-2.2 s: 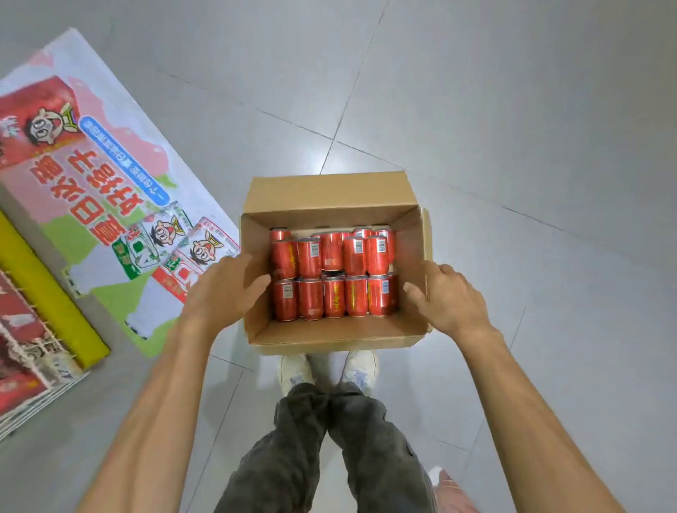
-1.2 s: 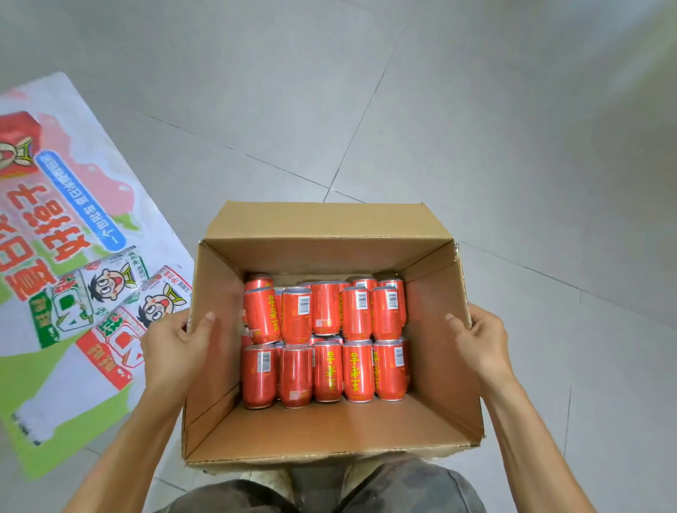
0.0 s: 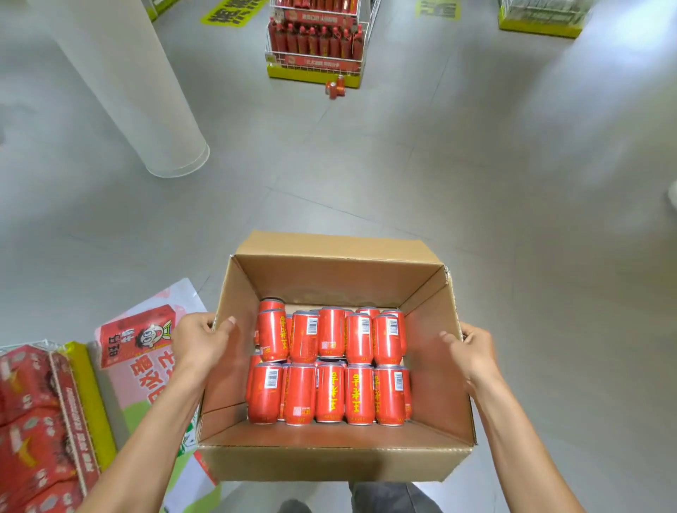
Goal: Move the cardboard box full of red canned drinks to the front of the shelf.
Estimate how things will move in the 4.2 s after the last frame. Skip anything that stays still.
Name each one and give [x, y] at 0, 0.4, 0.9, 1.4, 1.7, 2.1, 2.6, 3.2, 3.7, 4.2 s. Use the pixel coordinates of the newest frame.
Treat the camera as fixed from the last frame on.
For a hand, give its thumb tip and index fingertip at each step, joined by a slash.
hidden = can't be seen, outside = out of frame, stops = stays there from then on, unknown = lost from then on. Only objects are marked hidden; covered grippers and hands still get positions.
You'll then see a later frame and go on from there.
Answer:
open cardboard box: [336, 358] [352, 249] [327, 128] [308, 49] [301, 18] outside outside outside outside [284, 40]
left hand: [230, 320]/[214, 345] [257, 229]/[247, 243] [259, 123]/[250, 123] [248, 44]/[247, 53] [247, 22]/[244, 24] [242, 1]/[239, 6] outside outside outside [262, 41]/[262, 40]
right hand: [441, 335]/[437, 341] [439, 234]/[433, 234] [398, 126]/[392, 125] [364, 51]/[359, 48] [352, 19]/[347, 16] [334, 6]/[329, 3] outside outside outside [310, 45]/[308, 42]

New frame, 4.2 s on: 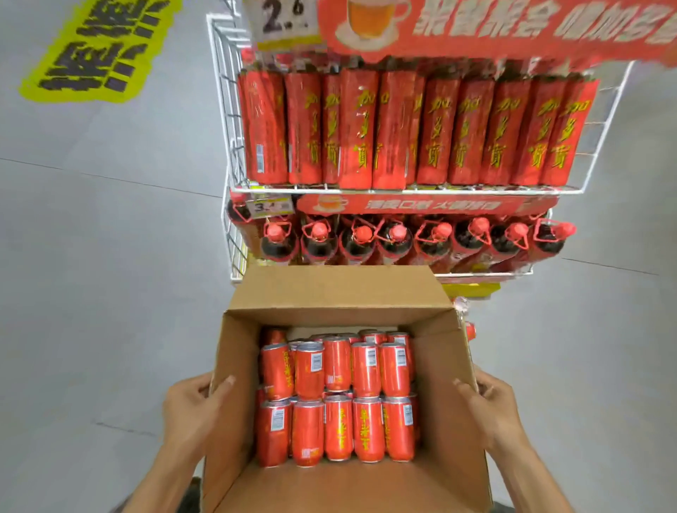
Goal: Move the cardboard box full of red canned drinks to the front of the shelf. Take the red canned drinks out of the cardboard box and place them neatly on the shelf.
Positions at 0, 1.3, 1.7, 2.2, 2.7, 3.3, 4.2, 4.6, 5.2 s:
open cardboard box: [344, 393] [340, 351] [340, 351] [345, 336] stops
red drink can: [277, 371] [277, 371] [277, 371] [277, 371] [290, 335] [295, 324] hidden hidden hidden
red drink can: [395, 370] [395, 370] [395, 370] [395, 370] [383, 332] [381, 322] hidden hidden hidden
left hand: [234, 379]/[233, 385] [263, 327]/[263, 336] [262, 326]/[257, 329] [298, 306]/[289, 297] [302, 338]/[285, 342] [306, 325]/[294, 330] unknown
right hand: [456, 385]/[446, 374] [422, 331]/[419, 322] [423, 329]/[420, 322] [395, 312]/[400, 301] [373, 336]/[387, 340] [374, 321]/[384, 328] unknown

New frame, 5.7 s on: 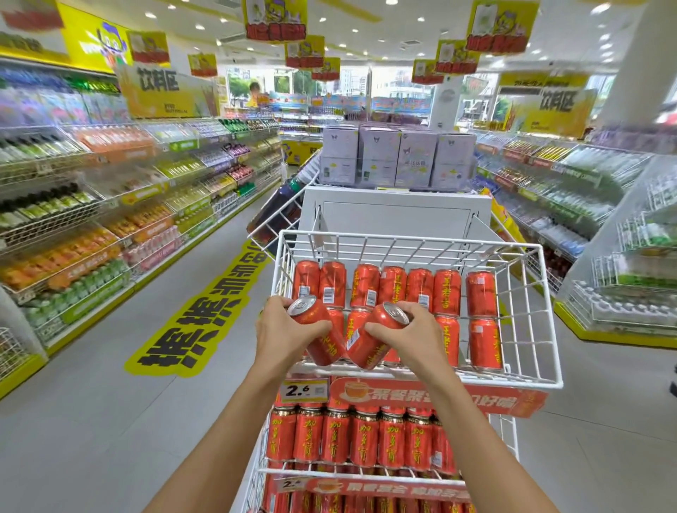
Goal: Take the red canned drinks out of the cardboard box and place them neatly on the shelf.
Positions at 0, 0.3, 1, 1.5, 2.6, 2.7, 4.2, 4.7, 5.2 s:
red drink can: [377, 334] [374, 334] [342, 335] [343, 335] [343, 328] stops
left hand: [331, 324]/[299, 308] [337, 327]/[318, 304] [317, 317]/[311, 312] [317, 316]/[310, 311] [353, 429]/[336, 387] [350, 468]/[330, 426] outside outside outside
right hand: [365, 324]/[391, 302] [365, 326]/[376, 309] [331, 325]/[344, 317] [333, 321]/[349, 314] [373, 430]/[389, 381] [377, 468]/[393, 410] outside outside outside

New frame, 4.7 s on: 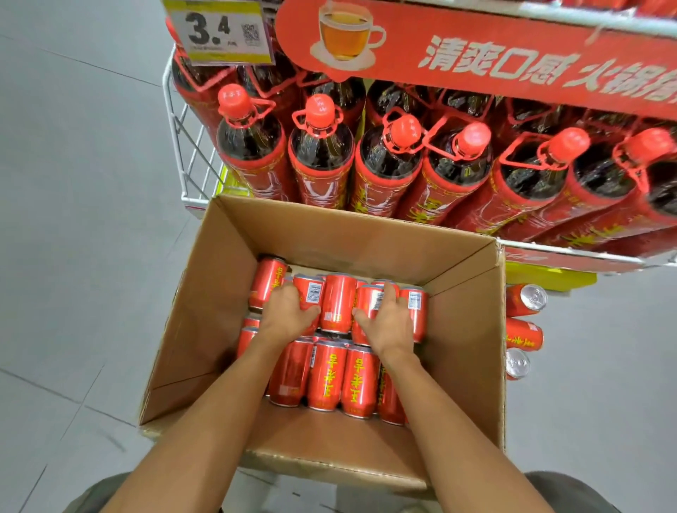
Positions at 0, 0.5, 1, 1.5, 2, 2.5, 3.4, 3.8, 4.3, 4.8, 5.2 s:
red drink can: [307, 303] [317, 288] hidden hidden hidden hidden hidden hidden hidden hidden hidden
red drink can: [369, 312] [377, 297] hidden hidden hidden hidden hidden hidden hidden hidden hidden
left hand: [317, 307]/[299, 294] [331, 294]/[316, 283] unknown
right hand: [357, 310]/[388, 288] [362, 289]/[386, 290] unknown

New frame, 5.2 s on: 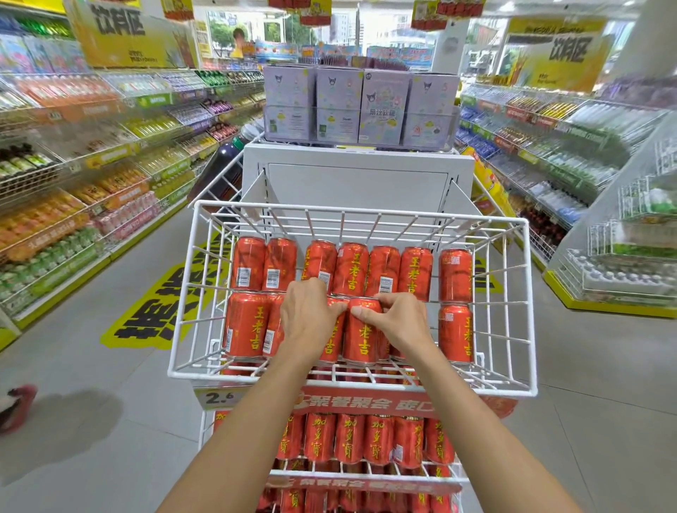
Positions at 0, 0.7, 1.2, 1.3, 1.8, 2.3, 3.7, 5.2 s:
left hand: [347, 302]/[322, 310] [343, 297]/[322, 315] [346, 409]/[316, 370] [366, 444]/[339, 383] outside outside outside outside
right hand: [352, 307]/[370, 301] [357, 302]/[378, 315] [356, 394]/[370, 333] [368, 432]/[385, 359] outside outside outside outside

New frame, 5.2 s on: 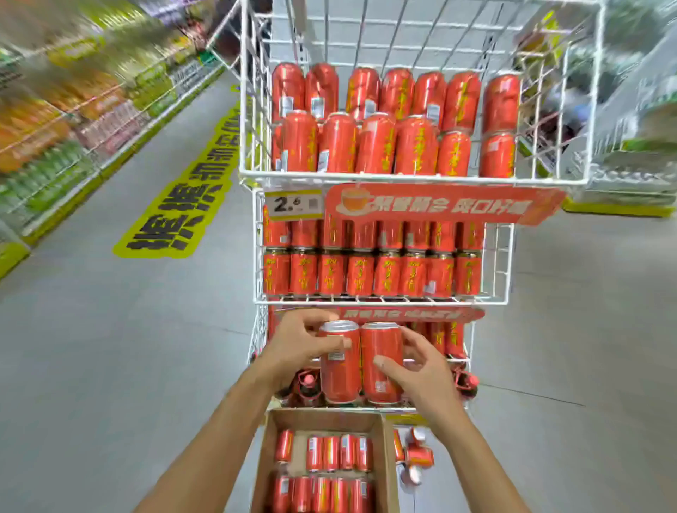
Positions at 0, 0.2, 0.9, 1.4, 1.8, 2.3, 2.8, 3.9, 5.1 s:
red drink can: [341, 362] [386, 280] [489, 100] [463, 113] [462, 97] [467, 104] [470, 132] [467, 144] [476, 137]
red drink can: [382, 363] [431, 288] [505, 131] [512, 116] [528, 110] [520, 130] [496, 148] [490, 157] [507, 145]
left hand: [346, 349]/[339, 329] [398, 253]/[376, 252] [481, 80]/[467, 104] [465, 132]/[434, 125] [462, 103]/[416, 103] [473, 105]/[438, 97] [484, 124]/[454, 104] [476, 136]/[459, 130] [485, 122]/[450, 114]
right hand: [373, 363]/[392, 331] [424, 280]/[445, 261] [498, 114]/[514, 120] [506, 108]/[519, 97] [521, 111]/[534, 106] [511, 119]/[540, 102] [485, 132]/[501, 121] [482, 137]/[498, 132] [502, 116]/[509, 119]

